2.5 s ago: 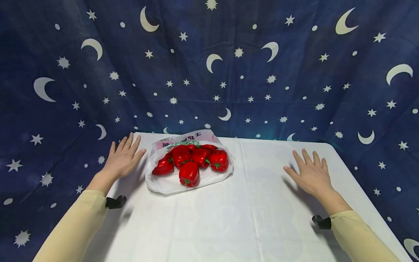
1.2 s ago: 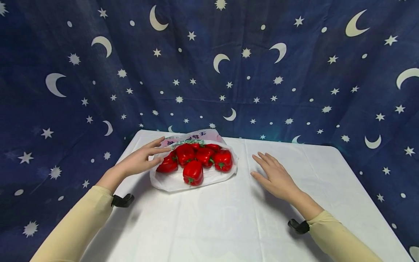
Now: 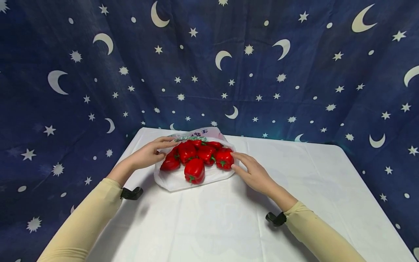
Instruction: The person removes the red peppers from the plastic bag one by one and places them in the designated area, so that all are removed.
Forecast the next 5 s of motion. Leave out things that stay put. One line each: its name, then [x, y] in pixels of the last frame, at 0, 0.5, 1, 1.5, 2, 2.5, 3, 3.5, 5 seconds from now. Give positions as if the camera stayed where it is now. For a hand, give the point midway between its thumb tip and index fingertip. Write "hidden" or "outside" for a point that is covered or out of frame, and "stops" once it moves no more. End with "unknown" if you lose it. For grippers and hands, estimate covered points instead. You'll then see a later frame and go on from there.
red bell pepper: [194, 171] [194, 171] [194, 171] [194, 171] [194, 171] [201, 173] [202, 173] [203, 172] [251, 159]
left hand: [171, 149] [175, 140] [181, 146] [178, 153] [178, 154] [179, 148] [178, 144] [177, 149] [173, 153]
right hand: [233, 161] [236, 154] [239, 153] [226, 165] [213, 168] [208, 170] [207, 169] [208, 169] [259, 156]

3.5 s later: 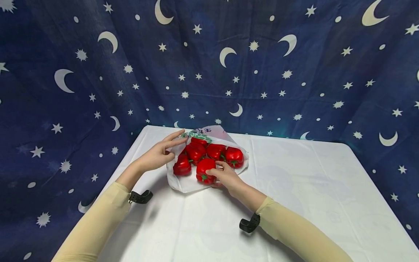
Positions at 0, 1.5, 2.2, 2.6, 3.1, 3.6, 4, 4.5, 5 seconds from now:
red bell pepper: [206, 171] [256, 157] [278, 153] [279, 152] [274, 152] [272, 153] stops
right hand: [212, 167] [264, 154] [286, 149] [285, 148] [281, 148] [278, 148] [277, 149] stops

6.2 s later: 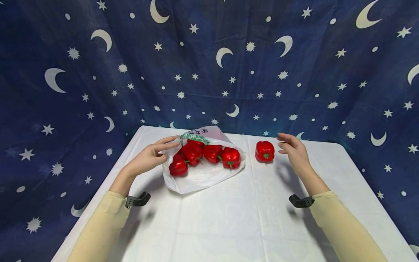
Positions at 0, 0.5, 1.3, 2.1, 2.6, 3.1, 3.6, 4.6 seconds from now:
right hand: [282, 138] [251, 153] [241, 153] [237, 151] [237, 151] stops

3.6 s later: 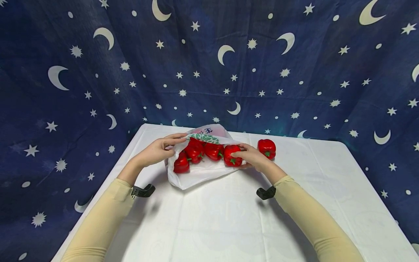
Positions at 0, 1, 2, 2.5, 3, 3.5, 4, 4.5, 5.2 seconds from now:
red bell pepper: [233, 156] [233, 156] [254, 152] [274, 146] [290, 145] [295, 146] [293, 151] stops
right hand: [236, 151] [236, 152] [259, 148] [280, 141] [296, 139] [299, 140] [298, 145] stops

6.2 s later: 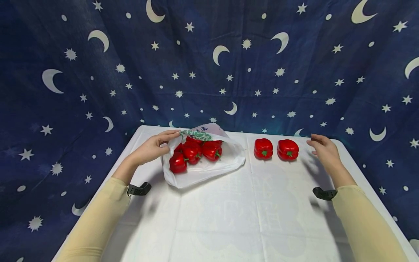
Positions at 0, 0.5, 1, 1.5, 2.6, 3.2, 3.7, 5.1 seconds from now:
red bell pepper: [211, 150] [211, 150] [211, 150] [211, 150] [211, 150] [211, 150] [212, 150] [213, 159]
left hand: [174, 142] [175, 141] [178, 141] [183, 139] [179, 132] [182, 132] [182, 133] [180, 137]
right hand: [313, 136] [281, 140] [259, 155] [257, 158] [222, 158] [219, 152] [217, 148] [213, 154]

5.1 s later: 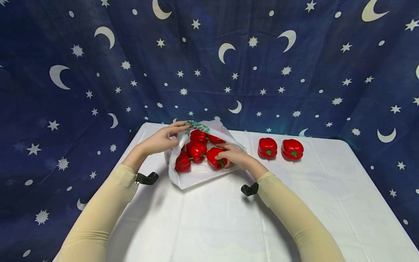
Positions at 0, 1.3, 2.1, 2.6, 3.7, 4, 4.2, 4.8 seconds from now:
red bell pepper: [217, 158] [218, 160] [234, 162] [270, 157] [322, 153] [329, 155] [327, 154] [320, 152]
left hand: [185, 135] [185, 132] [184, 132] [184, 128] [183, 123] stops
right hand: [217, 152] [218, 155] [237, 157] [274, 153] [329, 147] [337, 148] [333, 148] [326, 146]

